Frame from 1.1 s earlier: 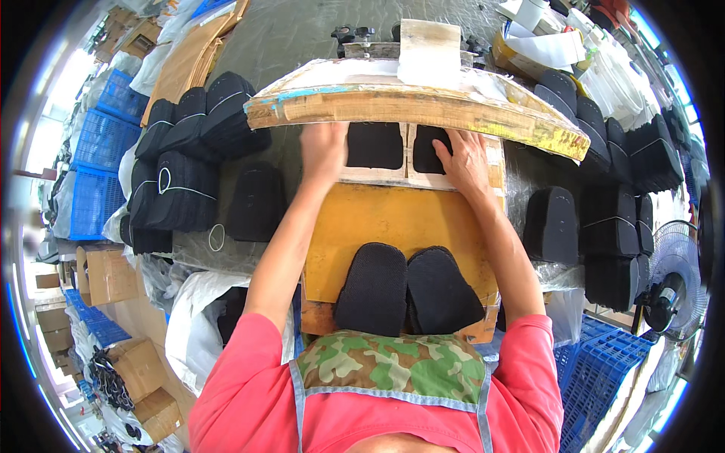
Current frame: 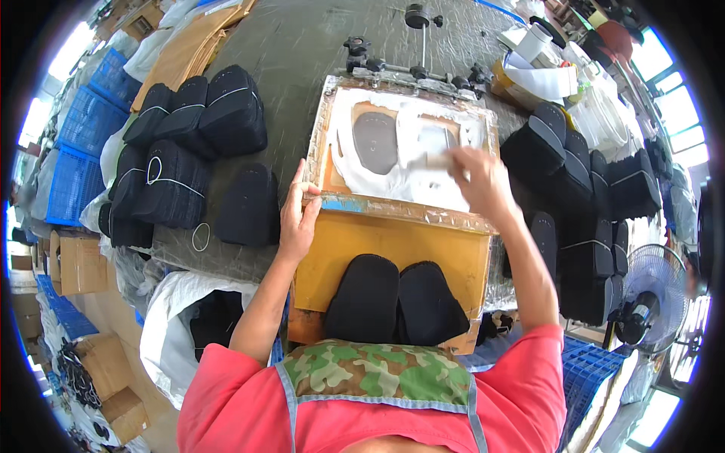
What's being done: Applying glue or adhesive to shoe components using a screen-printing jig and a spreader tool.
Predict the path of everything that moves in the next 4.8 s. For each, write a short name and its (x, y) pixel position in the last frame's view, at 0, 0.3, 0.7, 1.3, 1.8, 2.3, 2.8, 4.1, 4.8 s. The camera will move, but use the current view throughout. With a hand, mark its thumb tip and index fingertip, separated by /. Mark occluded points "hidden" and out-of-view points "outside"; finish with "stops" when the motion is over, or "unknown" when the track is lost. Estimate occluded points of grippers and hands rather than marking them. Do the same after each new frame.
wooden screen-printing frame: (406, 149) (405, 147) (409, 147) (397, 147) (418, 146) (454, 122) (440, 113) stops
flat squeegee spreader: (433, 162) (433, 158) (465, 123) (377, 136) (445, 85) (448, 69) stops
black fabric shoe piece: hidden hidden hidden hidden hidden (382, 154) (381, 153) (230, 196) (242, 198)
black fabric shoe piece: hidden hidden hidden hidden hidden (445, 169) (430, 165) (534, 246) (540, 247)
left hand: (316, 199)/(315, 196) (316, 195)/(315, 193) (322, 189)/(322, 185) (320, 193)/(321, 188) (314, 181)/(316, 179) (264, 95)/(283, 68) (351, 139)/(353, 127) (212, 201)/(215, 189) (270, 163)/(262, 136)
right hand: (453, 162)/(447, 153) (450, 166)/(445, 158) (471, 137)/(476, 126) (397, 141)/(386, 133) (473, 79)/(465, 59) (470, 173)/(466, 171) (456, 153)/(454, 150) (545, 250)/(555, 236) (406, 275)/(418, 250)

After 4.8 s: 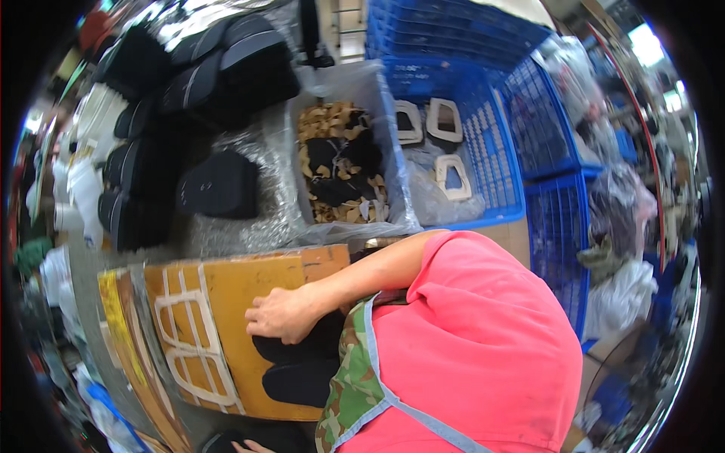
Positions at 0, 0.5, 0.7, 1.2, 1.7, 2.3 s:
black fabric shoe piece: (297, 340) (297, 340) (297, 340) (299, 338) (210, 339) (191, 327)
left hand: (247, 439)/(233, 442) (244, 444)/(225, 448) (271, 435)/(244, 437) (304, 387)/(267, 387) (307, 392)/(271, 393) (306, 392)/(285, 384)
right hand: (285, 338)/(260, 330) (282, 347)/(257, 336) (287, 329)/(255, 325) (290, 324)/(255, 324) (189, 316)/(191, 298) (186, 323)/(172, 316)

